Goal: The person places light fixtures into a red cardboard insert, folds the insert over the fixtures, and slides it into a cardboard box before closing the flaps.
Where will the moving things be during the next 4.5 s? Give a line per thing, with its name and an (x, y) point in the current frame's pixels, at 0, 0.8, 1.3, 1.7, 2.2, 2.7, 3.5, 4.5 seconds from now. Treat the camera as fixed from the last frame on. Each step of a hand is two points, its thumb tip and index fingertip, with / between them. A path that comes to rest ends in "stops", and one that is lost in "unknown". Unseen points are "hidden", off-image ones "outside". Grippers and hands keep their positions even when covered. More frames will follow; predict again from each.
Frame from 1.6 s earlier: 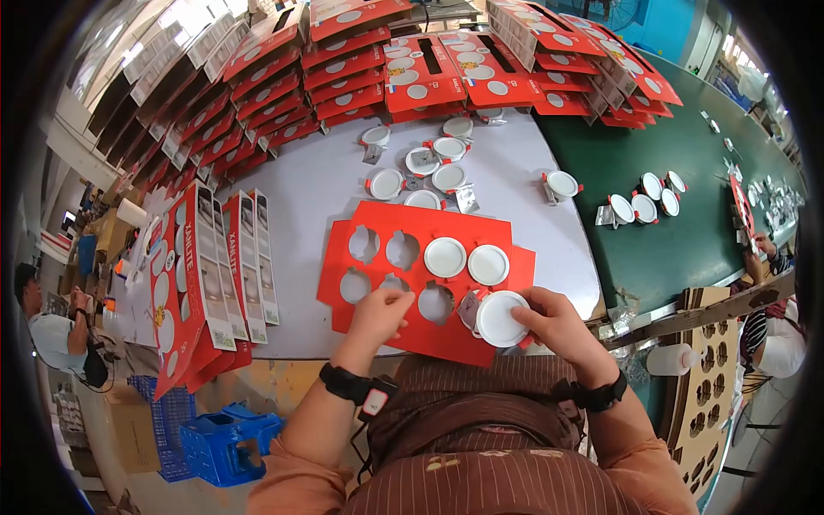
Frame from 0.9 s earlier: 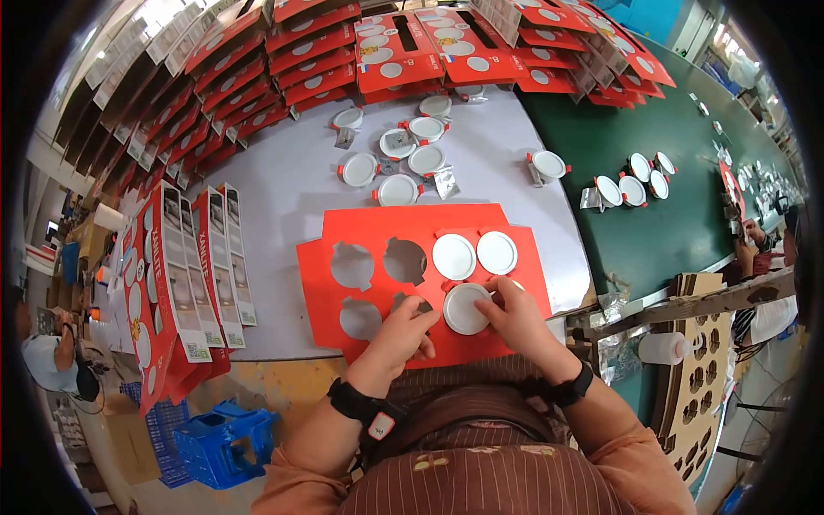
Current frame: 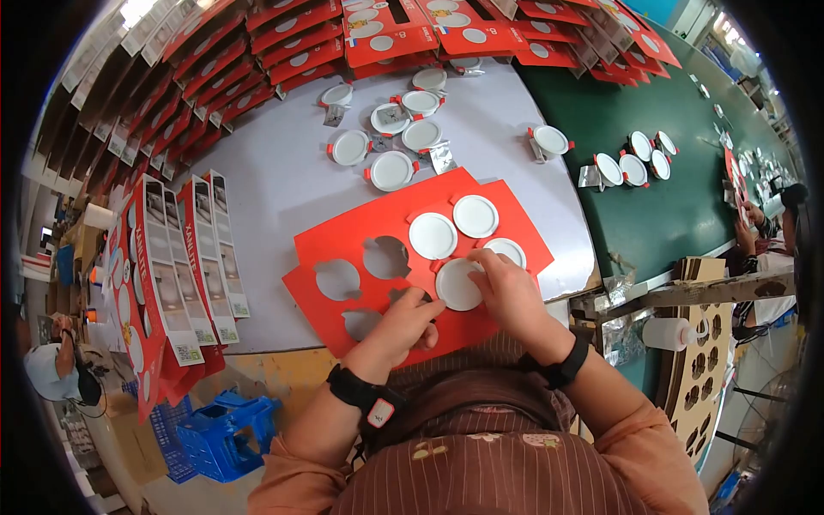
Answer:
red cardboard insert with eight holes: (418, 268) (413, 268) (414, 266) (416, 264) (430, 250) (434, 237) (430, 249) (455, 271)
round white light fixture: (460, 283) (452, 274) (453, 280) (455, 279) (479, 268) stops
round white light fixture: (550, 140) (550, 140) (550, 140) (550, 140) (555, 135) (526, 174) (475, 270) (431, 251)
left hand: (446, 300)/(434, 308) (438, 293)/(429, 302) (434, 291)/(427, 298) (432, 293)/(419, 299) (439, 288)/(425, 290) (448, 263)/(437, 221) (375, 228)/(369, 225) (422, 262)/(415, 269)
right hand: (474, 273)/(475, 258) (478, 280)/(466, 249) (469, 297)/(462, 255) (483, 331)/(463, 291) (557, 154)/(565, 125) (520, 194)/(529, 163) (491, 260)/(490, 242) (446, 235)/(460, 231)

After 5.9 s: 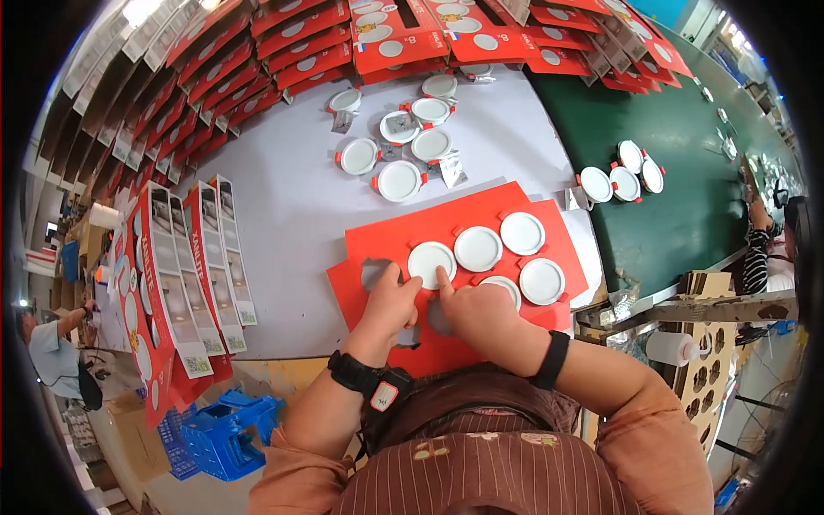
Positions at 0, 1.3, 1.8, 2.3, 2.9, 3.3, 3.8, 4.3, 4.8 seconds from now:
red cardboard insert with eight holes: (463, 278) (464, 263) (464, 263) (464, 263) (460, 262) (462, 262) (470, 263) (471, 259) (476, 257)
round white light fixture: (431, 265) (447, 237) stops
round white light fixture: (595, 184) (558, 290) (525, 310) (514, 358) (484, 308) (464, 295) (456, 300) (460, 296) (480, 280)
left hand: (421, 276)/(409, 281) (542, 310)/(548, 257) (464, 370)/(485, 363) (493, 370)/(504, 330) (416, 292)/(417, 293) (425, 300)/(424, 300) (435, 312)/(434, 311) (442, 309)/(437, 313) (434, 306)/(431, 305)
right hand: (464, 310)/(442, 274) (574, 294)/(597, 290) (538, 314)/(562, 310) (513, 361)/(542, 351) (496, 295)/(503, 287) (474, 283)/(487, 277) (465, 284)/(470, 274) (480, 309)/(485, 283) (528, 257)/(531, 233)

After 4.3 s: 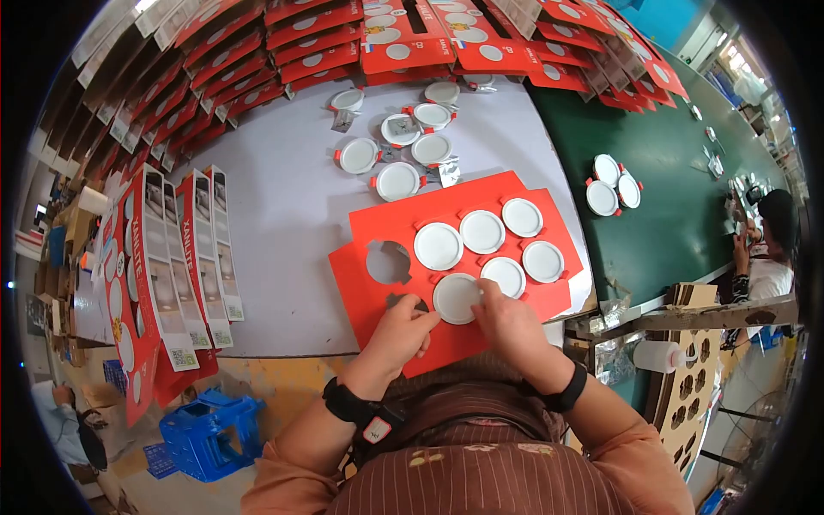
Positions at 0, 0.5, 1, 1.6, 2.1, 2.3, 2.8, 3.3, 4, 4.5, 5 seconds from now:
red cardboard insert with eight holes: (469, 261) (474, 260) (483, 249) (483, 249) (483, 249) (483, 249) (483, 249) (483, 249) (492, 262) (494, 251) (483, 258)
round white light fixture: (457, 297) (480, 285) stops
round white light fixture: (601, 197) (601, 197) (585, 202) (516, 297) (463, 284) (484, 291) (477, 336) (465, 302) (428, 268) (415, 279) (416, 279)
left hand: (439, 310)/(432, 314) (430, 307)/(427, 306) (430, 303)/(422, 290) (497, 312)/(506, 271) (464, 295)/(470, 263) (468, 309)/(462, 269) (464, 352)/(484, 309) (437, 305)/(418, 257) (388, 274)/(397, 260) (387, 289)/(398, 269) (384, 284)/(391, 268)
right hand: (476, 312)/(481, 286) (524, 262)/(528, 239) (588, 202)/(613, 193) (519, 315)/(541, 266) (497, 318)/(503, 270) (489, 313)/(501, 280) (487, 345)/(488, 317) (480, 303)/(476, 278) (438, 266)/(444, 253) (429, 272)/(430, 258) (438, 294)/(438, 265)

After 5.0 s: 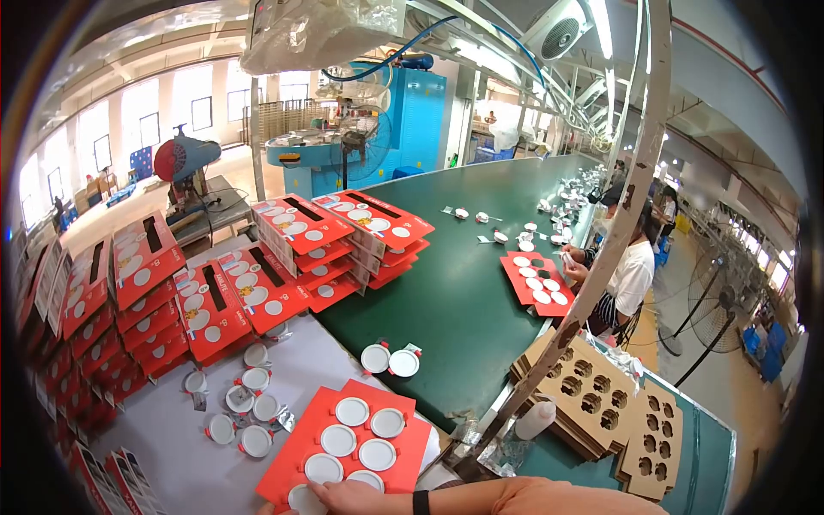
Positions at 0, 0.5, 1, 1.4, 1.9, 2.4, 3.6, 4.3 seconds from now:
red cardboard insert with eight holes: (350, 461) (349, 462) (339, 461) stops
round white light fixture: (306, 500) (306, 500) (289, 492) stops
round white light fixture: (404, 363) (404, 363) (396, 365) (383, 385) (345, 485) (349, 514) (335, 513) (335, 513)
left hand: (292, 512)/(291, 500) outside/(297, 499) (276, 502)/(274, 485) (269, 501)/(256, 482) (336, 497)/(318, 473) outside/(328, 507) outside/(314, 511) outside/(322, 514)
right hand: (329, 502)/(315, 484) (346, 514)/(322, 499) (393, 366)/(403, 346) (384, 389)/(389, 362) (358, 496)/(346, 470) outside/(354, 505) (336, 509)/(338, 494) (336, 501)/(334, 488)

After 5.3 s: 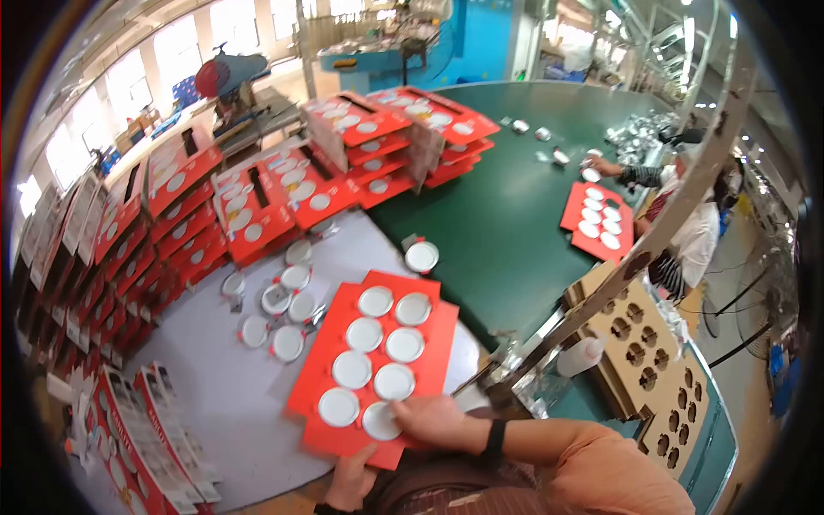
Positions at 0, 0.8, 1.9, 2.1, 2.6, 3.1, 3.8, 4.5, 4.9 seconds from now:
red cardboard insert with eight holes: (377, 359) (389, 358) (388, 374) (390, 373) (390, 375) (393, 373) stops
round white light fixture: (352, 370) (366, 375) (375, 405) (376, 403) (374, 405) (378, 402) stops
round white light fixture: (394, 382) (411, 378) (418, 389) (419, 387) (419, 387) (422, 386) (423, 391) (423, 387) (425, 383)
round white light fixture: (339, 407) (361, 416) (387, 444) (388, 442) (389, 441) (391, 440) stops
round white light fixture: (382, 420) (408, 420) (431, 426) (431, 423) (432, 422) stops
left hand: (374, 443)/(367, 418) (359, 358)/(336, 349) (337, 321)/(340, 314) (343, 320)/(342, 313) (341, 320)/(343, 312) (350, 317)/(353, 312) (352, 327)/(348, 317) stops
right hand: (403, 419)/(402, 405) (420, 340)/(440, 313) (385, 294)/(384, 296) (388, 295)/(387, 294) (399, 289)/(406, 271) (399, 331)/(405, 292) (379, 372)/(372, 329) (370, 361)/(366, 320) (398, 356)/(395, 317)

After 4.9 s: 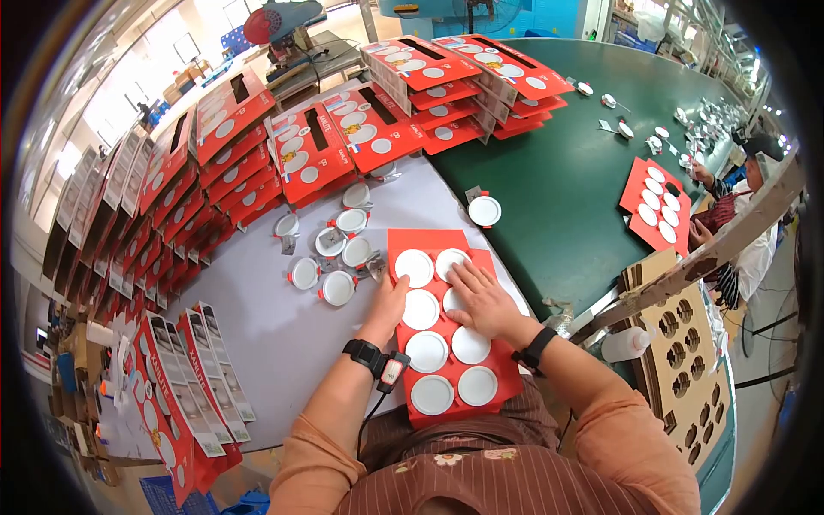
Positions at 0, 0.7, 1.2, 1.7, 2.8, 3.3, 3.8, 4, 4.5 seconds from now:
red cardboard insert with eight holes: (445, 328) (446, 329) (445, 327) (441, 332) (439, 340) (436, 342) (438, 337) (439, 333) (418, 353)
round white light fixture: hidden (460, 303) (461, 304) (461, 306) (457, 315) (455, 320) (455, 315) (455, 309) (426, 323)
round white light fixture: (426, 351) (424, 351) (426, 352) (419, 359) (418, 364) (418, 362) (419, 359) (419, 360) (408, 379)
round white light fixture: (471, 344) (471, 344) (470, 344) (468, 352) (466, 357) (463, 357) (464, 355) (464, 351) (449, 359)
round white light fixture: (433, 394) (432, 393) (431, 394) (426, 401) hidden hidden hidden hidden (428, 417)
red printed cardboard box: (417, 63) (417, 63) (417, 63) (417, 63) (417, 63) (408, 61) (424, 55) (467, 51) (595, 169)
left hand: (404, 276)/(398, 264) (404, 276)/(399, 263) (404, 278)/(391, 256) (397, 279)/(375, 250) (398, 282)/(394, 269) (397, 285)/(391, 272) (397, 281)/(392, 269) (396, 277)/(393, 267) (358, 311)/(354, 298)
right hand: (449, 313)/(452, 272) (447, 352)/(443, 310) (482, 284)/(497, 261) (460, 279)/(460, 265) (484, 144)/(484, 122) (448, 77)/(445, 68) (449, 46)/(448, 39) (535, 13)/(536, 7) (676, 177)/(677, 166)

